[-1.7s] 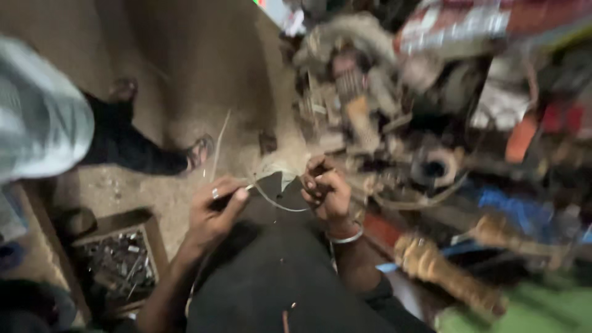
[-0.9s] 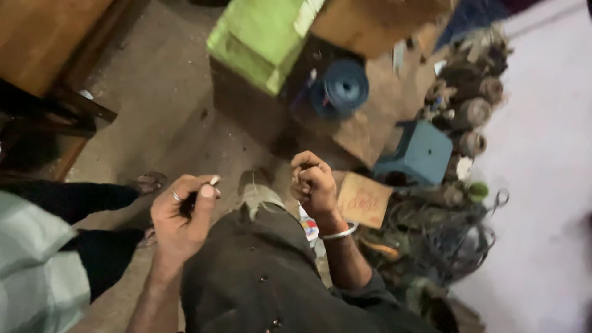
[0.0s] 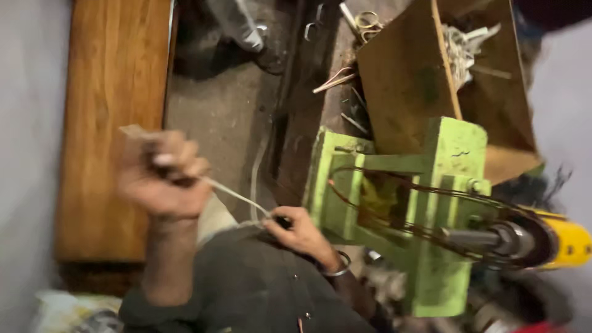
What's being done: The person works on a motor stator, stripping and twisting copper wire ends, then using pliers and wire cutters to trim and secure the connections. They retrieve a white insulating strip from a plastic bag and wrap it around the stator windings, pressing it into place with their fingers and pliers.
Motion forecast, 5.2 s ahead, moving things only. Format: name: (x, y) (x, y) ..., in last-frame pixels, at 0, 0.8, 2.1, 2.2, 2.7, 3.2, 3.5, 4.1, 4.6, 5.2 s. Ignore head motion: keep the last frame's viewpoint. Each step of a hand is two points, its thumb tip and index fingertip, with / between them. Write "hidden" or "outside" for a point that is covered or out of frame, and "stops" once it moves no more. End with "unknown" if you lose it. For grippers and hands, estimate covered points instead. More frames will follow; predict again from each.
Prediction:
thick white insulating sleeve: (255, 176) (414, 39) outside stops
thin white insulating sleeve: (236, 194) (335, 74) (396, 8) outside outside (457, 2) (433, 11) outside stops
left hand: (125, 144)/(153, 153) outside outside outside outside outside/(439, 14) (425, 21)/(430, 30) outside outside outside
right hand: (265, 224)/(267, 219) (335, 82)/(332, 84) outside/(486, 11) outside/(483, 1) outside outside outside outside outside outside

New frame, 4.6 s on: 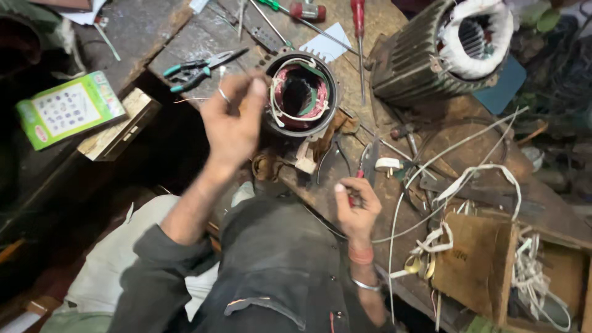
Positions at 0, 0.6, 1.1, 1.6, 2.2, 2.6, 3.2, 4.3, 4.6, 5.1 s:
motor stator with copper windings: (300, 94) (300, 94) (300, 94) (298, 96) (300, 97) (291, 92) (293, 96) (286, 118) (280, 124) (290, 103)
left hand: (261, 89)/(261, 80) (296, 127)/(298, 114) (270, 114)/(265, 103) (274, 85)/(273, 77) (276, 71)/(272, 69) (286, 112)/(269, 87) (290, 126)/(267, 96) (286, 150)/(255, 117) (282, 153)/(250, 124) (278, 113)/(253, 71)
right hand: (340, 187)/(344, 184) (284, 209)/(280, 204) (330, 138)/(336, 126) (329, 90)/(343, 83) (353, 67)/(359, 67) (309, 74)/(314, 60) (295, 68)/(295, 60) (295, 74)/(291, 66) stops

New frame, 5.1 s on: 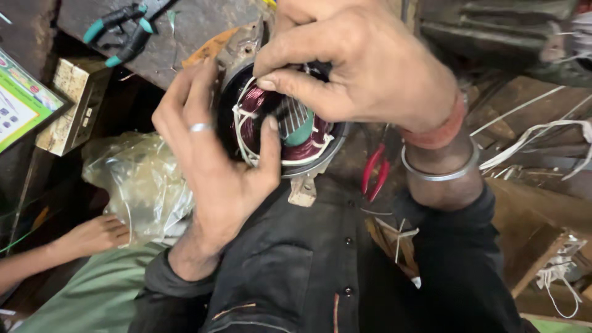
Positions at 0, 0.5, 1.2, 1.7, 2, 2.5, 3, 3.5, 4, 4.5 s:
motor stator with copper windings: (282, 116) (287, 104) (284, 97) (294, 88) (288, 94) (288, 94) (288, 94) (306, 94) (293, 103) (284, 110)
left hand: (266, 129)/(212, 79) (262, 104)/(234, 51) (200, 114)/(204, 96) (153, 30)/(166, 14) (230, 138)/(212, 109) (266, 207)/(258, 214) (309, 243)/(314, 223) (274, 138)/(278, 126) (279, 147)/(293, 132) (288, 163)/(276, 154)
right hand: (278, 82)/(273, 69) (331, 65)/(342, 61) (360, 31)/outside (384, 79)/(383, 51) (388, 124)/(401, 113) (327, 186)/(317, 174) (358, 135)/(356, 135) (397, 160)/(396, 161) (392, 177)/(398, 174) (343, 160)/(346, 148)

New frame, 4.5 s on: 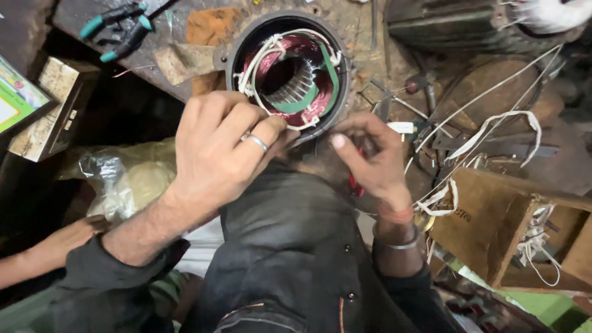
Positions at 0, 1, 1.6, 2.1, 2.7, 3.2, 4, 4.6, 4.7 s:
motor stator with copper windings: (287, 76) (284, 76) (284, 71) (286, 79) (287, 78) (282, 71) stops
left hand: (289, 134)/(281, 118) (284, 152)/(271, 108) (289, 144)/(276, 101) (283, 151)/(281, 100) (291, 149)/(288, 118) (291, 147)/(301, 116) (296, 128)/(288, 117) (305, 160)/(302, 121) (304, 162)/(299, 119)
right hand: (336, 139)/(337, 129) (335, 150)/(340, 141) (337, 151)/(343, 143) (344, 146)/(351, 142) (335, 141)/(341, 136) (341, 131)/(352, 124) (329, 135)/(333, 128) (339, 154)/(340, 150) (338, 156)/(342, 149)

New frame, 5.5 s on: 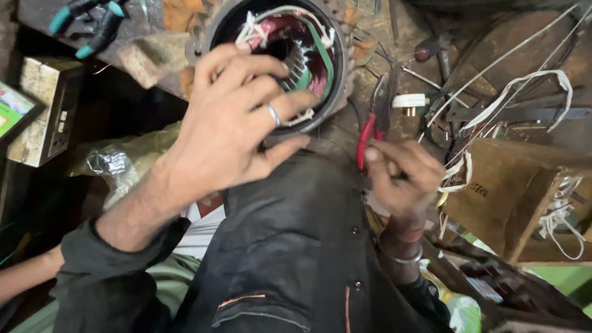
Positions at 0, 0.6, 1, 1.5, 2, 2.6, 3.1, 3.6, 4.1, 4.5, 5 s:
motor stator with copper windings: (278, 60) (296, 96) (302, 81) (283, 40) (273, 40) (278, 55) (277, 48) stops
left hand: (301, 143)/(306, 102) (285, 122)/(299, 95) (272, 121)/(302, 93) (278, 108)/(302, 88) (288, 114)/(308, 95) (305, 118)/(320, 24) (304, 110)/(320, 30) (305, 107)/(321, 44) (305, 105)/(317, 51) (299, 111)/(322, 79) (295, 110)/(322, 83)
right hand: (372, 149)/(377, 141) (376, 177)/(374, 171) (378, 185)/(379, 170) (351, 161)/(365, 132) (361, 57)/(387, 15) (345, 63)/(346, 59) (346, 106)/(356, 83) (320, 117)/(324, 96) (314, 129)/(321, 102) (315, 129)/(316, 108) (362, 114)/(366, 98)

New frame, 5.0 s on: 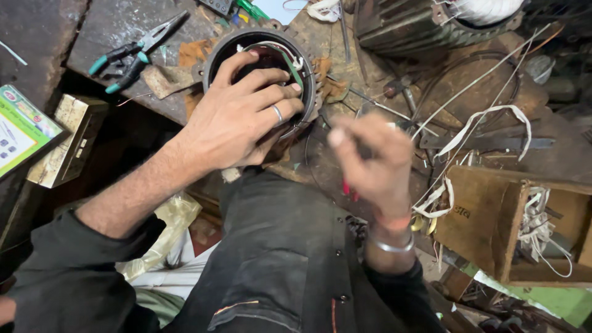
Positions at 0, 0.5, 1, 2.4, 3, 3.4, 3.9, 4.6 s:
motor stator with copper windings: (259, 79) (259, 81) (259, 82) (263, 67) (263, 74) (258, 76) (258, 77) (258, 89)
left hand: (278, 129)/(297, 104) (275, 129)/(308, 96) (282, 130)/(307, 101) (286, 124)/(278, 113) (288, 132)/(299, 101) (281, 130)/(287, 103) (282, 130)/(272, 120) (280, 140)/(270, 125)
right hand: (331, 128)/(331, 113) (323, 81)/(323, 73) (309, 136)/(311, 118) (319, 133)/(318, 116) (318, 135)/(316, 122) (307, 137)/(304, 124) (306, 141)/(303, 130) (309, 152)/(302, 141)

